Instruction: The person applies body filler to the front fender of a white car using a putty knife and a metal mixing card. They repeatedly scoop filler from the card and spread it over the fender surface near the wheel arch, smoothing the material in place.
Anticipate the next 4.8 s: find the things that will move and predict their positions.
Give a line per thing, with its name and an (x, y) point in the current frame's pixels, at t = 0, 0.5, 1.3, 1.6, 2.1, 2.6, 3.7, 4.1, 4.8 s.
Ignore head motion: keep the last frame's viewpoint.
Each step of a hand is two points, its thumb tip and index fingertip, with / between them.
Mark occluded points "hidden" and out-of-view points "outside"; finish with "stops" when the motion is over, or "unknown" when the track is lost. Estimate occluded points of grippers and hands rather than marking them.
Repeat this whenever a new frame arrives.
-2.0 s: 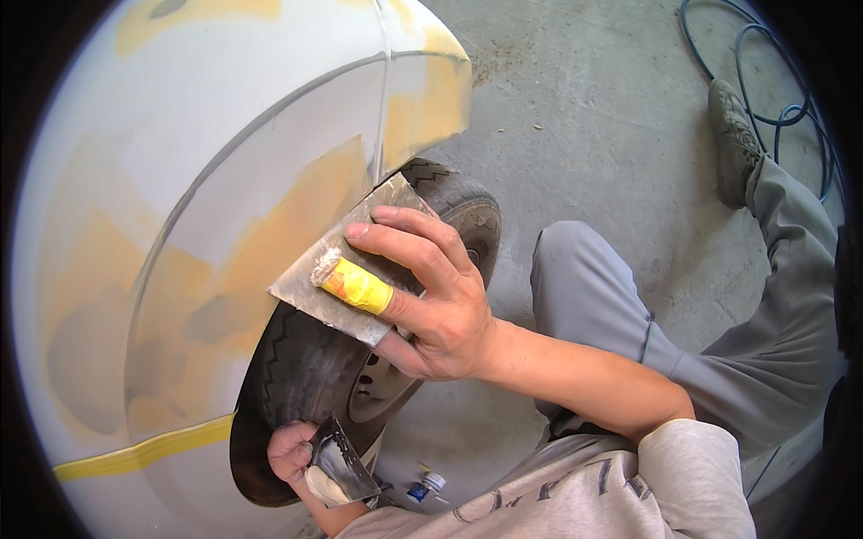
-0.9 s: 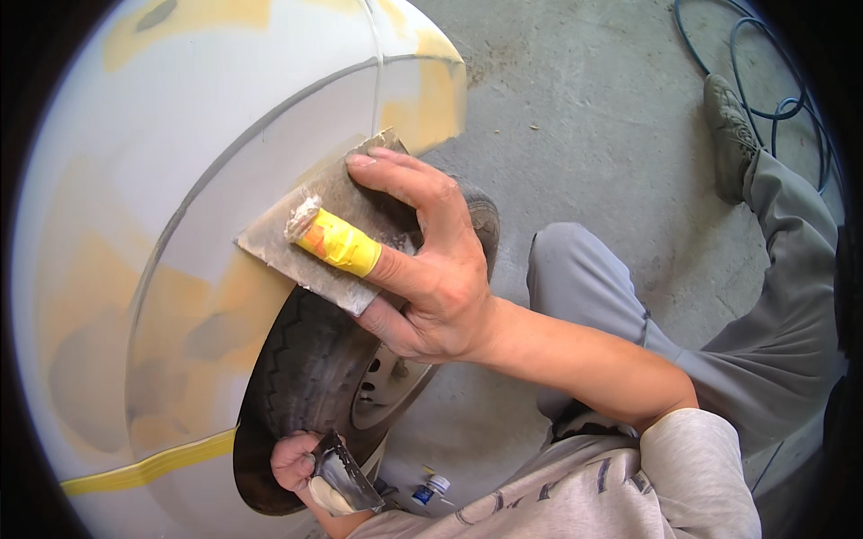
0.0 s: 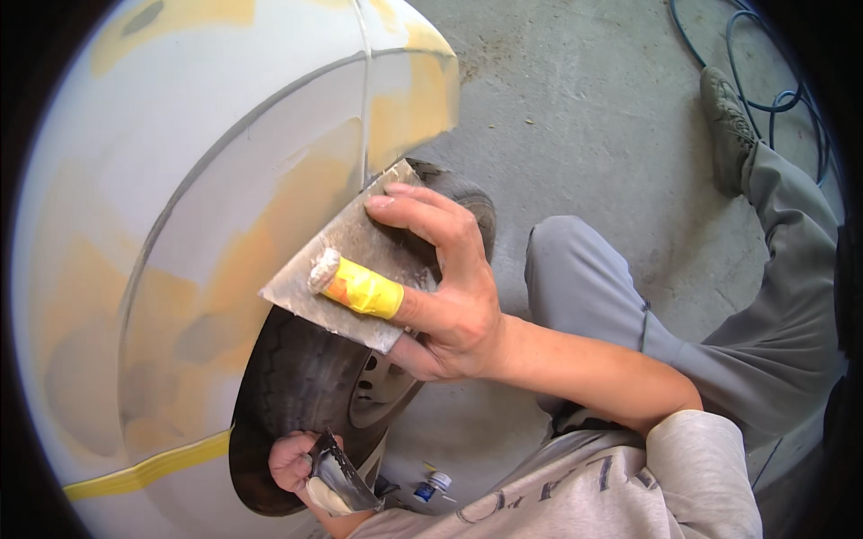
metal putty spreader: (353, 259) (325, 268) (327, 202) (353, 287) (318, 204) (428, 276) (360, 177) (408, 218) (384, 296)
metal mixing card with filler: (340, 478) (341, 480) (343, 482) (341, 479) (343, 479) (357, 439) (407, 355) (426, 339) (434, 356)
left hand: (299, 466)/(320, 466) (298, 467)/(320, 468) (300, 470)/(317, 472) (301, 467)/(318, 468) (299, 470)/(321, 467) (325, 432)/(344, 413) (397, 377)/(403, 336) (412, 351)/(419, 331) (419, 346)/(431, 323)
right hand: (363, 320)/(330, 280) (351, 341)/(314, 307) (351, 269)/(309, 217) (369, 339)/(330, 304) (345, 276)/(301, 225) (453, 318)/(413, 296) (417, 192)/(370, 162) (420, 201)/(425, 232) (395, 295)/(415, 310)

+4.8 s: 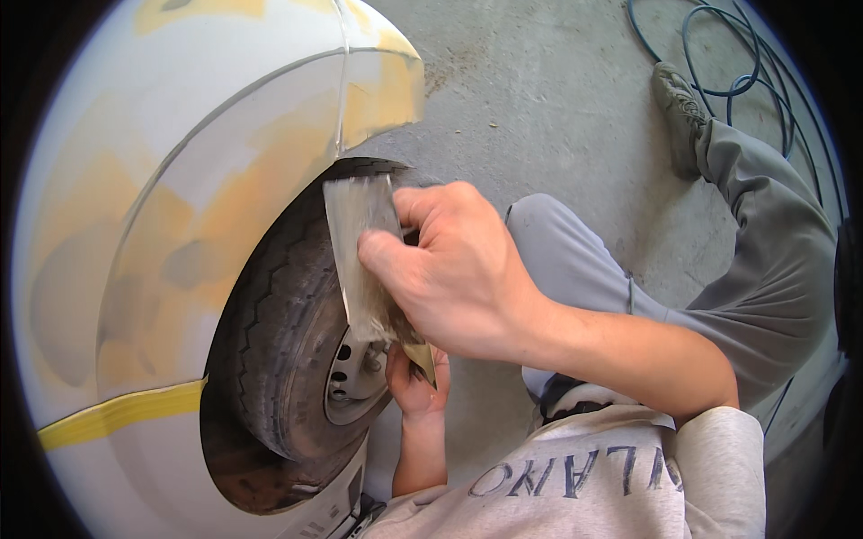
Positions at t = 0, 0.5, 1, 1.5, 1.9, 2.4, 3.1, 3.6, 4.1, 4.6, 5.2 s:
metal putty spreader: (364, 253) (455, 104) (426, 114) (391, 148) (393, 162) (453, 128) (382, 123) (445, 89) (621, 304) (582, 348) (322, 162)
metal mixing card with filler: (415, 350) (417, 305) (429, 316) (432, 319) (430, 312) (430, 314) (446, 316) (439, 303) (513, 230) (495, 260) (325, 379)
left hand: (400, 342)/(410, 317) (405, 327)/(413, 293) (413, 337)/(422, 308) (415, 339)/(426, 308) (410, 339)/(423, 303) (418, 334)/(426, 291) (432, 333)/(441, 302) (426, 320)/(434, 285) (453, 274)/(467, 226) (436, 301)/(460, 252) (295, 403)/(289, 392)
right hand: (374, 249)/(394, 269) (481, 126)/(454, 108) (451, 125)/(425, 84) (398, 144)/(403, 91) (433, 176)/(415, 159) (483, 185)/(459, 189) (409, 163)/(373, 166) (473, 131)/(435, 113) (637, 269)/(630, 199) (606, 414)/(567, 402) (368, 191)/(305, 172)

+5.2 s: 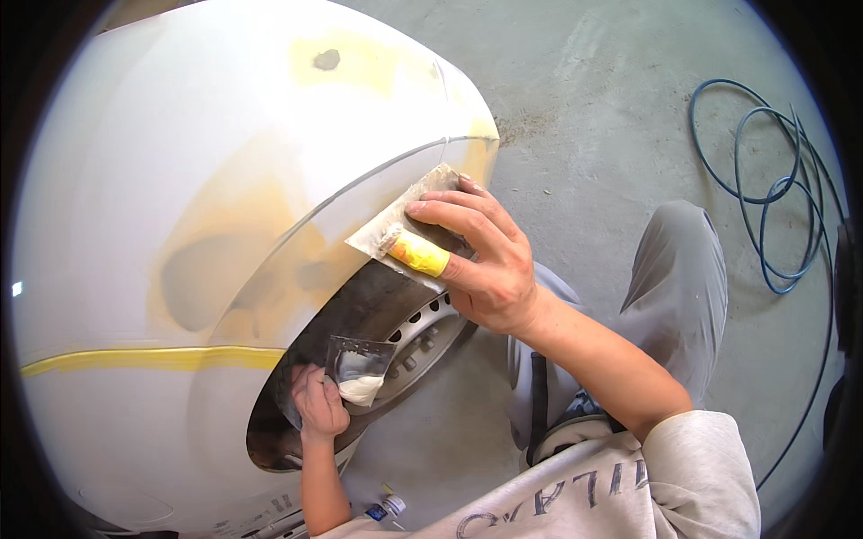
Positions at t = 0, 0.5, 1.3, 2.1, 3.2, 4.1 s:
metal putty spreader: (415, 229) (399, 214) (410, 199) (408, 186) (401, 212) (453, 162)
metal mixing card with filler: (359, 369) (353, 386) (350, 382) stops
right hand: (441, 255)/(405, 238) (408, 261)/(385, 230) (425, 240)/(392, 210) (433, 221)/(396, 199) (414, 247)/(382, 218) (499, 160)/(452, 147)

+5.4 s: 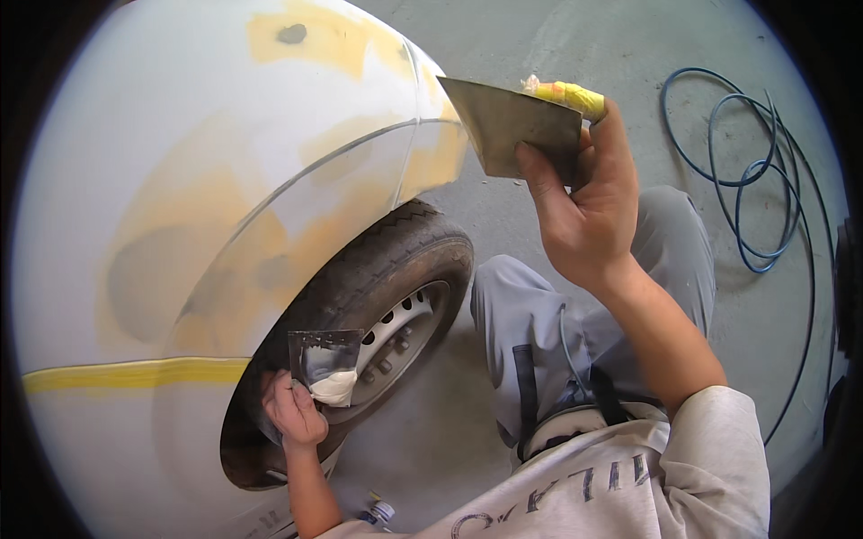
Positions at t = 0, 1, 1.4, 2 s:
metal putty spreader: (515, 128) (730, 428) (730, 339) (719, 275)
metal mixing card with filler: (326, 365) (678, 298) (715, 310) (702, 265)
left hand: (300, 387)/(296, 372) (646, 284)/(657, 255) (686, 312)/(701, 283) (666, 280)/(669, 232)
right hand: (520, 161)/(528, 103) (722, 442)/(748, 430) (718, 384)/(719, 371) (730, 261)/(712, 213)

